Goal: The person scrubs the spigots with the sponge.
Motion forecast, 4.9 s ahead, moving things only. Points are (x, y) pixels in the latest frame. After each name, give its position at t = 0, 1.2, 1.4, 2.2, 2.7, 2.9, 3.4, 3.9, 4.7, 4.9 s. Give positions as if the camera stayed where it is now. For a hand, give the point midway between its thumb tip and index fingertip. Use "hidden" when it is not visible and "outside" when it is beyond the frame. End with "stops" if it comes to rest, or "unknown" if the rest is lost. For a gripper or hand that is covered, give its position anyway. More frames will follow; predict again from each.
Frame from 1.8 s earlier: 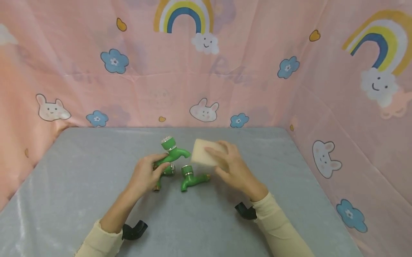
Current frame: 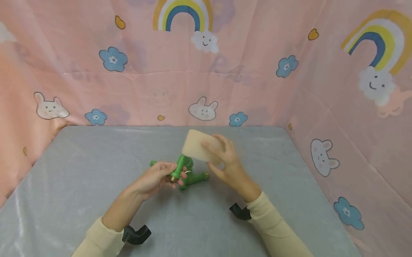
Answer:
green spigot: (181, 161) (175, 150) (176, 150) (186, 164) (184, 168) (181, 167) (174, 160) (170, 167) (173, 176) (173, 177)
cream sponge: (201, 146) (208, 147) (208, 146) (204, 148) (205, 147) (201, 154) (202, 149) (205, 151) (195, 168) (195, 169)
left hand: (189, 168) (180, 162) (181, 163) (188, 170) (184, 169) (182, 167) (175, 159) (173, 157) (183, 165) (183, 165)
right hand: (213, 152) (217, 151) (217, 152) (216, 152) (215, 153) (212, 158) (213, 155) (214, 156) (206, 170) (205, 170)

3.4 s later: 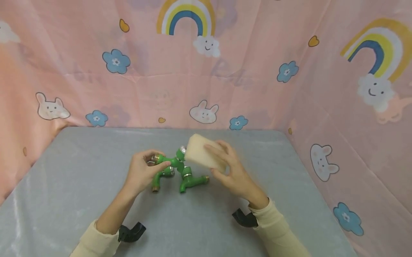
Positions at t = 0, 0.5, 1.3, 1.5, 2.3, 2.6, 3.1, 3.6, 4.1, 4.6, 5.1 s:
green spigot: (174, 162) (171, 169) (174, 178) (173, 180) (169, 172) (169, 172) (176, 164) (177, 166) (174, 172) (176, 166) (178, 165)
cream sponge: (203, 151) (206, 154) (196, 170) (195, 171) (203, 169) (194, 164) (200, 157) (208, 152) (194, 164) (207, 152) (203, 158)
left hand: (175, 161) (174, 159) (184, 167) (184, 167) (176, 157) (179, 156) (183, 162) (185, 168) (184, 172) (179, 168) (180, 166)
right hand: (214, 158) (214, 159) (207, 172) (206, 173) (211, 169) (207, 167) (211, 163) (216, 157) (204, 167) (217, 157) (213, 162)

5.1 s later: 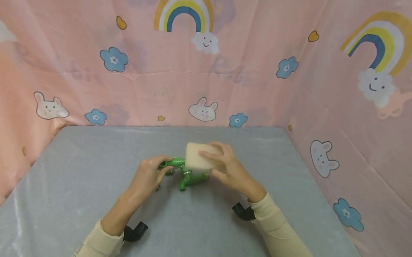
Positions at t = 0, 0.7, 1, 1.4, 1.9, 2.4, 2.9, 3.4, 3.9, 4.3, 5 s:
green spigot: (177, 163) (174, 162) (174, 159) (176, 163) (172, 158) (176, 162) (177, 164) (174, 161) (175, 163) (164, 156) (176, 157)
cream sponge: (203, 156) (200, 156) (209, 150) (199, 154) (209, 149) (205, 148) (200, 147) (213, 141) (202, 145) stops
left hand: (179, 164) (177, 163) (175, 161) (179, 164) (175, 161) (178, 163) (180, 164) (177, 164) (180, 164) (170, 158) (178, 161)
right hand: (213, 160) (210, 160) (217, 154) (209, 158) (217, 152) (215, 154) (214, 151) (222, 145) (211, 150) (213, 149) (214, 147)

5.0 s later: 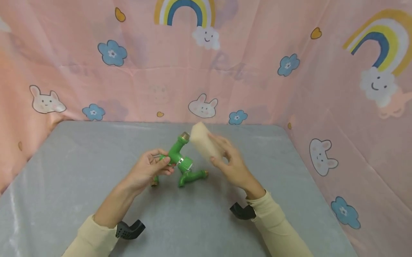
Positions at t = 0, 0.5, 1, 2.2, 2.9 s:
cream sponge: (205, 142) (196, 156) (212, 151) (202, 151) (201, 152)
right hand: (214, 145) (206, 155) (220, 153) (212, 153) (209, 154)

